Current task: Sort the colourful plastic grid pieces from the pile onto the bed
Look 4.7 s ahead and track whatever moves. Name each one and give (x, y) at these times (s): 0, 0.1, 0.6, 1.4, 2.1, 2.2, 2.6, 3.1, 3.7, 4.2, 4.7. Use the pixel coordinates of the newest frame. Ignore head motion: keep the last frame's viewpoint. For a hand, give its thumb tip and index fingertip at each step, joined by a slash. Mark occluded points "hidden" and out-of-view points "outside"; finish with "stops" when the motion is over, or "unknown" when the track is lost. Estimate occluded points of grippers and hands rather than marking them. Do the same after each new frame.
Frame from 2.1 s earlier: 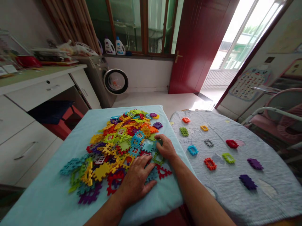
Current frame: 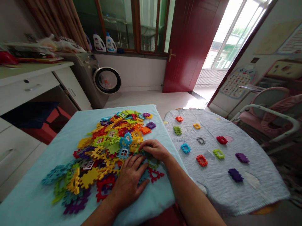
purple grid piece: (146, 115) (146, 115) (146, 115) (146, 115) (143, 120) (144, 121) (157, 121) (199, 148) (225, 155) (245, 159) (244, 156)
left hand: (145, 177)/(149, 165) (145, 177)/(149, 165) (141, 173)/(150, 166) (140, 172)/(147, 168) (141, 170)/(145, 167) (140, 171)/(145, 168) (137, 170)/(145, 168) (139, 169)/(144, 167) (141, 169)/(143, 165) (152, 169)/(156, 164) (160, 165)/(161, 157)
right hand: (144, 149)/(139, 150) (144, 147)/(140, 147) (149, 141)/(147, 135) (150, 118)/(148, 115) (148, 124)/(143, 118) (149, 125)/(143, 118) (160, 129)/(156, 117) (198, 153)/(199, 145) (225, 159)/(229, 155) (244, 163)/(249, 161) (243, 158)/(247, 156)

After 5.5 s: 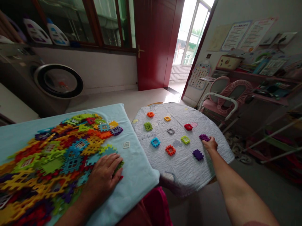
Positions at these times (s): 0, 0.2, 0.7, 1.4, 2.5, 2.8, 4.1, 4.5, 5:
left hand: (121, 169)/(123, 160) (121, 169)/(123, 160) (122, 169)/(125, 163) (61, 175)/(58, 164) (63, 178)/(65, 174) (53, 179)/(58, 174) (48, 178)/(58, 169) (58, 176)/(62, 167) (59, 176)/(62, 166)
right hand: (203, 140)/(207, 137) (203, 140)/(208, 137) (175, 130)/(176, 125) (116, 147)/(113, 142) (88, 170)/(86, 156) (92, 162)/(92, 158) (123, 144)/(118, 141) (124, 144)/(121, 142) (114, 160)/(106, 149)

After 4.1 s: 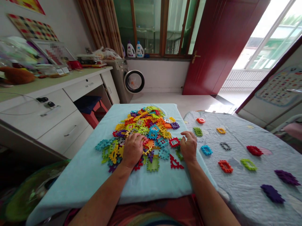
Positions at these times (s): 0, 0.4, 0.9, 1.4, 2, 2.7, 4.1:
red square grid piece: (174, 143) (174, 143) (171, 143) (170, 142) (172, 138) (173, 139) (202, 137)
left hand: (142, 140)/(145, 137) (145, 141)/(145, 137) (145, 141)/(145, 137) (146, 141)/(145, 137) (145, 142)/(146, 138) (162, 152)/(165, 144) (158, 148)/(160, 145)
right hand: (184, 138)/(180, 134) (185, 139)/(181, 136) (176, 147)/(171, 137) (174, 146)/(168, 141) (173, 140)/(171, 140) (178, 139)/(175, 136) (200, 142)/(203, 134)

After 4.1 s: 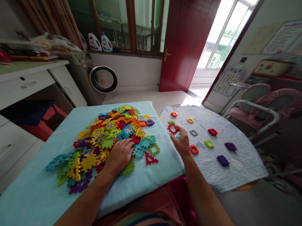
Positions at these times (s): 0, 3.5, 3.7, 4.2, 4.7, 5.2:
red square grid piece: (173, 129) (211, 130) stops
blue window grid piece: (128, 131) (128, 131) (128, 131) (128, 131) (128, 131) (119, 141)
left hand: (132, 148)/(135, 144) (147, 139)/(148, 135) (147, 139)/(148, 136) (127, 137)/(128, 131) (120, 142)/(120, 132) (120, 141)/(122, 132)
right hand: (172, 134)/(174, 127) (207, 132)/(212, 130) (208, 129)/(216, 125) (151, 137)/(148, 132) (130, 137)/(127, 131) (127, 142)/(120, 142)

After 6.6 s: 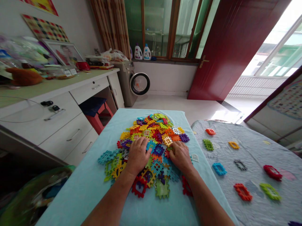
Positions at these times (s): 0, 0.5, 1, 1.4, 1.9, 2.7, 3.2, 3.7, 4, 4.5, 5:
second red square grid piece: hidden hidden hidden (162, 139) (155, 143) (184, 140) (193, 150) (193, 150) (195, 150) (192, 151) (196, 148)
blue window grid piece: (151, 146) (154, 150) hidden hidden hidden (157, 152) stops
left hand: (150, 148)/(150, 139) (154, 152)/(154, 148) (155, 151)/(152, 154) (156, 152)/(154, 148) (154, 148)/(155, 138) (157, 152)/(156, 145) (159, 157)/(158, 149) stops
right hand: (172, 150)/(169, 150) (161, 141)/(156, 137) (159, 142)/(157, 139) (160, 139)/(158, 139) (157, 139)/(157, 138) (181, 146)/(182, 137) (190, 153)/(192, 148) (190, 154)/(193, 147) (191, 154)/(194, 146) (189, 155)/(191, 146) (194, 153)/(196, 143)

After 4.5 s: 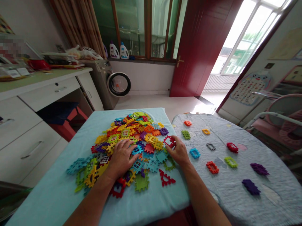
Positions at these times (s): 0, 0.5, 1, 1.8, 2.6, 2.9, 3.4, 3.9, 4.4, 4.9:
second red square grid piece: (169, 142) (172, 138) (210, 146) (232, 146) stops
left hand: (138, 153)/(138, 147) (138, 153)/(138, 147) (138, 153)/(137, 147) (136, 154)/(135, 146) (138, 154)/(136, 146) (138, 152)/(137, 147) (128, 148)/(128, 141) (124, 146)/(125, 135) (121, 145)/(119, 137) (131, 149)/(133, 143)
right hand: (167, 146)/(169, 138) (171, 143)/(172, 134) (207, 148)/(209, 143) (228, 145)/(236, 145) (227, 142)/(239, 139) (193, 131)/(194, 124) (160, 136)/(159, 134) (162, 136)/(161, 135) stops

